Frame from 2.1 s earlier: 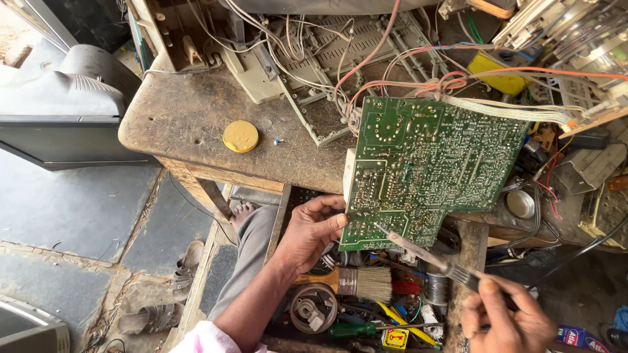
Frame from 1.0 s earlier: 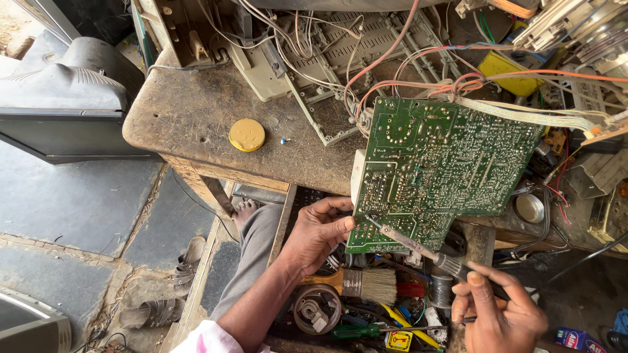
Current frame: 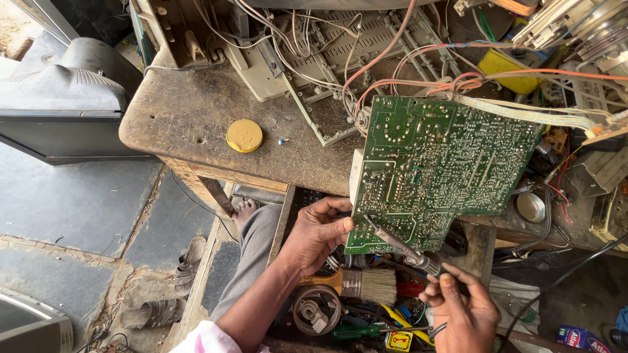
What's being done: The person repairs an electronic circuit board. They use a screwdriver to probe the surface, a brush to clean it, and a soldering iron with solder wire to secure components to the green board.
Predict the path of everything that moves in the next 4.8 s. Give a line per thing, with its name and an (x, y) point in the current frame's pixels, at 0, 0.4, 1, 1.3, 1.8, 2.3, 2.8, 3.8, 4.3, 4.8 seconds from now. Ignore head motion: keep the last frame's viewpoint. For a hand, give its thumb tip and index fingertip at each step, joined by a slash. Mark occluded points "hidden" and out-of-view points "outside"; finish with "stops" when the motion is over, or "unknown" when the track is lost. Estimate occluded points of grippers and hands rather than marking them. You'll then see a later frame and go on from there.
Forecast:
soldering iron: (428, 265) (426, 267) (437, 257) (454, 234) (460, 213) (455, 204) (456, 202) (457, 228) (459, 246) (446, 253)
right hand: (447, 280)/(444, 268) (444, 283)/(442, 271) (464, 270)/(457, 260) (480, 240)/(479, 225) (490, 213)/(489, 197) (487, 202)/(484, 186) (484, 201)/(482, 186) (488, 228)/(486, 216) (493, 254)/(488, 243) (476, 261)/(471, 253)

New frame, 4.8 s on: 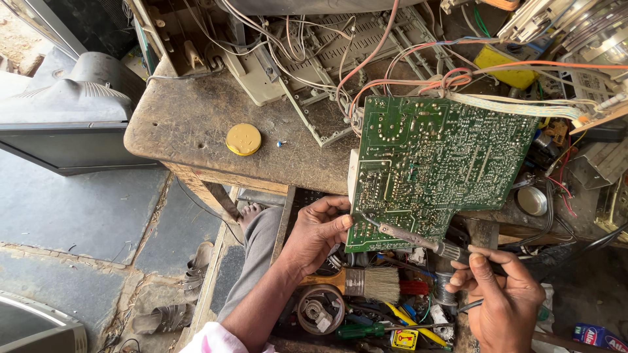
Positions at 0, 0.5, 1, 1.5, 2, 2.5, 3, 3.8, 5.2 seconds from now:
soldering iron: (447, 251) (446, 251) (447, 253) (449, 253) (463, 256) (539, 284) (601, 328) (604, 332) hidden
left hand: (349, 218)/(352, 202) (348, 219)/(352, 203) (349, 219)/(352, 203) (349, 219)/(353, 203) (350, 217)/(353, 201) (346, 213)/(349, 196) (327, 200)/(344, 197) (338, 285)/(336, 272) (531, 143)/(531, 134)
right hand: (478, 259)/(473, 251) (477, 260)/(470, 253) (479, 261)/(471, 255) (482, 263)/(475, 256) (495, 266)/(491, 261) (579, 302)/(567, 304) outside outside (566, 308)/(568, 305)

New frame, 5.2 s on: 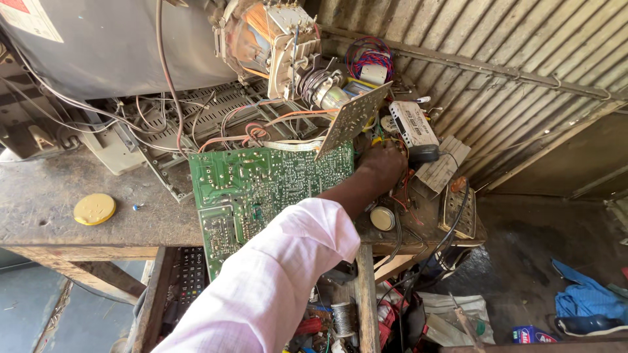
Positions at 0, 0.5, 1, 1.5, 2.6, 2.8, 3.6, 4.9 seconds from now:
soldering iron: hidden hidden (377, 304) (373, 308) (354, 287) (352, 288) (333, 311) (338, 320)
small blue solder wire spool: hidden (377, 219) (289, 312) (266, 341) (204, 293) (206, 293) stops
left hand: (393, 169)/(393, 162) (390, 233)/(391, 234) (304, 313)/(302, 312) (287, 352)/(285, 348) (224, 280)/(209, 281) (225, 278)/(211, 279) stops
right hand: (456, 304)/(459, 302) (440, 292)/(451, 285) (327, 339)/(343, 320) (326, 346)/(343, 338) (373, 298)/(373, 287) (371, 297)/(371, 286) (346, 346)/(355, 322) outside/(353, 342)

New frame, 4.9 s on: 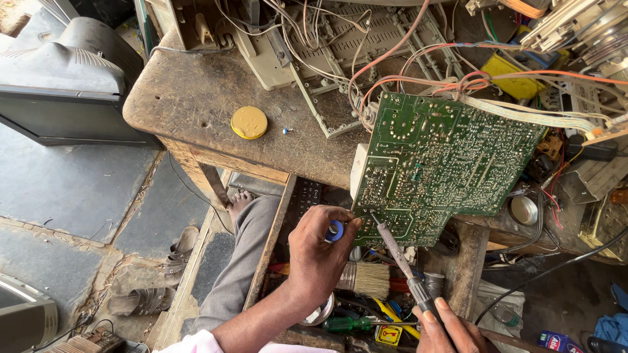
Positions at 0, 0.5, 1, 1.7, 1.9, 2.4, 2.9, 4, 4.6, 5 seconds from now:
soldering iron: (416, 286) (429, 284) (438, 280) (445, 268) (445, 269) (444, 268) (449, 259) (442, 259) stops
small blue solder wire spool: (334, 230) (337, 232) (339, 230) (341, 231) (342, 231) (341, 231) (344, 232) stops
right hand: (424, 324)/(433, 313) (444, 319)/(453, 297) (453, 306)/(466, 294) (471, 287)/(470, 280) (471, 287)/(469, 279) (469, 286)/(469, 280) (472, 275)/(475, 266) (462, 273)/(462, 262) stops

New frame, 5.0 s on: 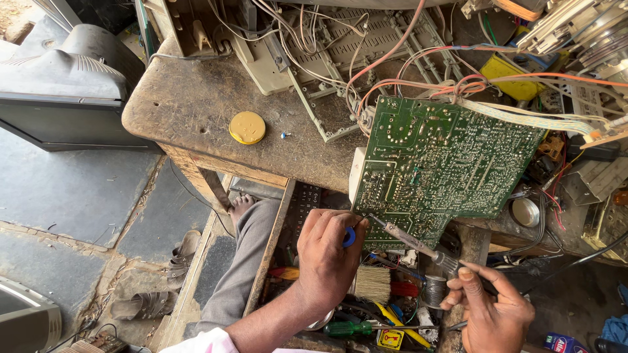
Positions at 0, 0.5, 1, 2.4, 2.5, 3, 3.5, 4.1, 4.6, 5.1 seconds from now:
soldering iron: (444, 262) (451, 250) (452, 250) (452, 252) (452, 252) (459, 231) stops
small blue solder wire spool: (348, 236) (351, 237) (354, 237) (356, 237) (355, 237) (354, 237) (356, 237) (357, 237) (354, 237) (315, 238)
left hand: (365, 224)/(357, 221) (367, 225)/(358, 221) (366, 226)/(359, 221) (366, 224)/(359, 221) (366, 225)/(360, 221) (367, 226)/(359, 221) (366, 227)/(361, 222) (362, 230)/(361, 222) (367, 226)/(361, 223) (343, 229)/(335, 228)
right hand: (466, 273)/(464, 265) (474, 259)/(475, 248) (475, 258)/(475, 247) (472, 260)/(475, 250) (472, 261)/(476, 250) (485, 238)/(492, 219) (487, 228)/(492, 212) (487, 230)/(492, 213) stops

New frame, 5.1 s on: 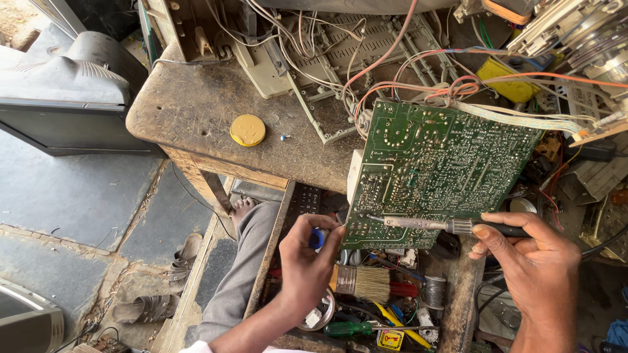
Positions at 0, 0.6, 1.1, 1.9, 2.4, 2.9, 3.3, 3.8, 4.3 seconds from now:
soldering iron: (457, 227) (456, 232) (452, 240) (447, 257) (442, 262) (439, 265) (426, 277) (415, 276) (418, 276)
left hand: (343, 229)/(335, 229) (346, 217)/(354, 211) (350, 217)/(356, 213) (348, 218)/(352, 202) (348, 220)/(354, 206) (349, 220)/(353, 208) (349, 221)/(354, 208) (349, 223)/(350, 211) (341, 236)/(339, 222)
right hand: (481, 230)/(487, 214) (481, 236)/(484, 223) (482, 246)/(480, 236) (475, 269)/(473, 262) (467, 274)/(467, 266) (463, 279)/(463, 270) (443, 295)/(443, 285) (428, 293)/(429, 285) (432, 291)/(434, 283)

